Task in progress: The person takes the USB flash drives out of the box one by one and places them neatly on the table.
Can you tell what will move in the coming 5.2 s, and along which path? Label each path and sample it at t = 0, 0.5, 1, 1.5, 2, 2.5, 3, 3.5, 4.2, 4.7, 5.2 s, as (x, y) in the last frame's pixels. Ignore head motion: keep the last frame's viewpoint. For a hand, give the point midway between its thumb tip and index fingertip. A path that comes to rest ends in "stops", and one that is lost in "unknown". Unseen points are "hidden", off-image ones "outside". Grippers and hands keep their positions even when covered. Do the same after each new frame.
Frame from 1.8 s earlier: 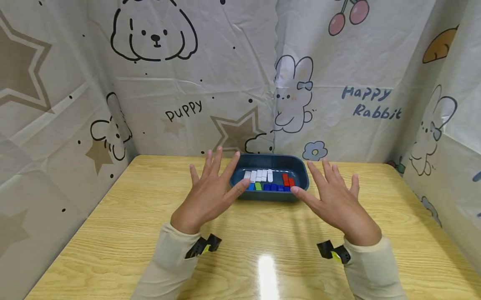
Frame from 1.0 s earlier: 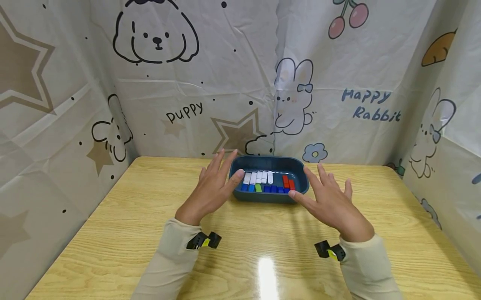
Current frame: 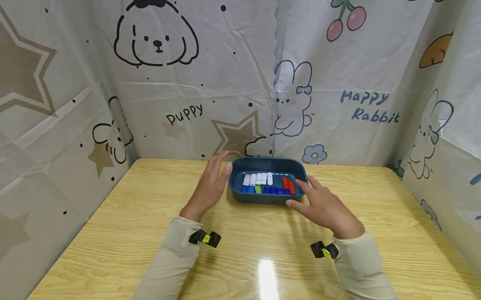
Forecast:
dark blue plastic box: (268, 181) (268, 181) (268, 181) (268, 181) (268, 181) (267, 183) (266, 186) (265, 187) (263, 191) stops
left hand: (225, 158) (223, 160) (224, 167) (222, 171) (216, 172) (217, 173) (218, 173) (224, 172) (224, 177) stops
right hand: (285, 190) (281, 195) (277, 199) (276, 200) (276, 201) (276, 205) (276, 211) (274, 214) (273, 217) (283, 207) (281, 196)

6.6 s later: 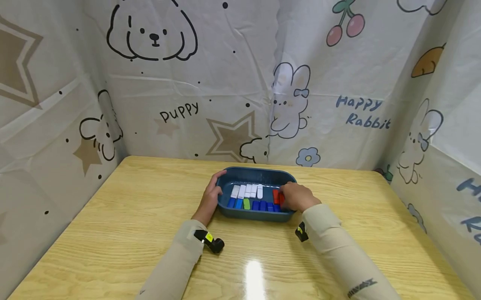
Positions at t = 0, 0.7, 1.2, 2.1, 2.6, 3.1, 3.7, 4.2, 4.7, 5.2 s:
red USB flash drive: (282, 198) (283, 197) (283, 196) (283, 193) (285, 188) (291, 185) (301, 197) (304, 219) (301, 227) (301, 235)
right hand: (275, 198) (275, 198) (275, 197) (274, 196) (276, 188) (282, 185) (291, 198) (293, 218) (290, 228) (292, 235)

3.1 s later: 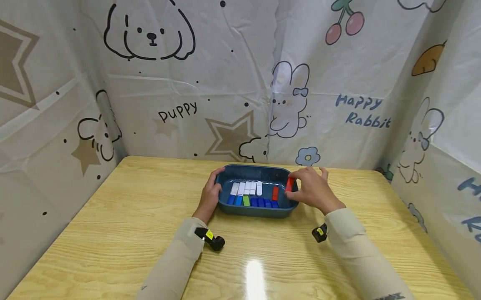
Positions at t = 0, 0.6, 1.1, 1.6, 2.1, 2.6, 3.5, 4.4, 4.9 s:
red USB flash drive: (289, 185) (299, 198) (301, 220) (298, 229) (298, 236) (298, 241) (297, 243) stops
right hand: (281, 184) (290, 198) (292, 218) (289, 228) (291, 235) (292, 240) (291, 243) (289, 242) (288, 231)

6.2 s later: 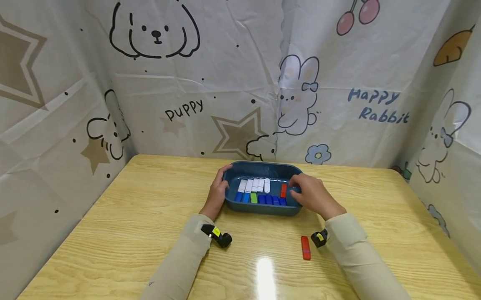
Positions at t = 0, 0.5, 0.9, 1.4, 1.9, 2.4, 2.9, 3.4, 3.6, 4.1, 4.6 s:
red USB flash drive: (283, 191) (283, 193) (284, 188) (283, 189) (284, 190) (283, 190) (284, 189) (283, 186) (283, 181) (293, 182) (297, 207)
right hand: (283, 188) (275, 185) (274, 186) (274, 188) (274, 189) (275, 189) (276, 189) (275, 186) (275, 182) (286, 181) (286, 207)

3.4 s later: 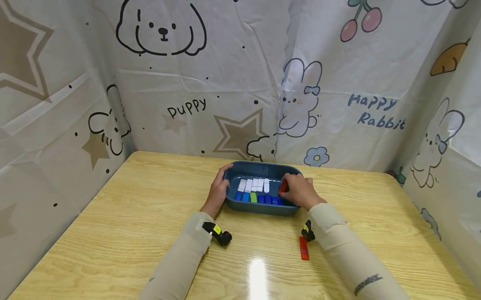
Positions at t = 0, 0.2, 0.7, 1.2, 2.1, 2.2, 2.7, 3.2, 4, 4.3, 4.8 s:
red USB flash drive: (283, 187) (284, 182) (294, 182) (298, 207) (298, 238) (297, 239) (296, 244) stops
right hand: (275, 187) (275, 182) (286, 182) (287, 207) (288, 238) (286, 238) (287, 242) stops

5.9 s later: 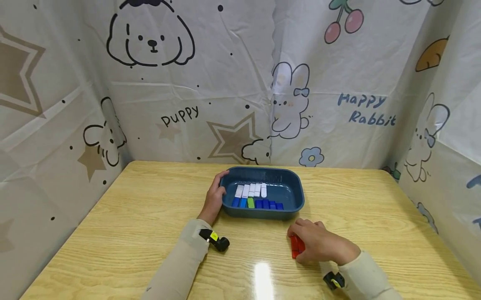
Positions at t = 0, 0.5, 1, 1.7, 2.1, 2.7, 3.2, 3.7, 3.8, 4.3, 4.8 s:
right hand: (286, 245) (285, 245) (279, 237) (263, 187) (261, 186) (259, 192) stops

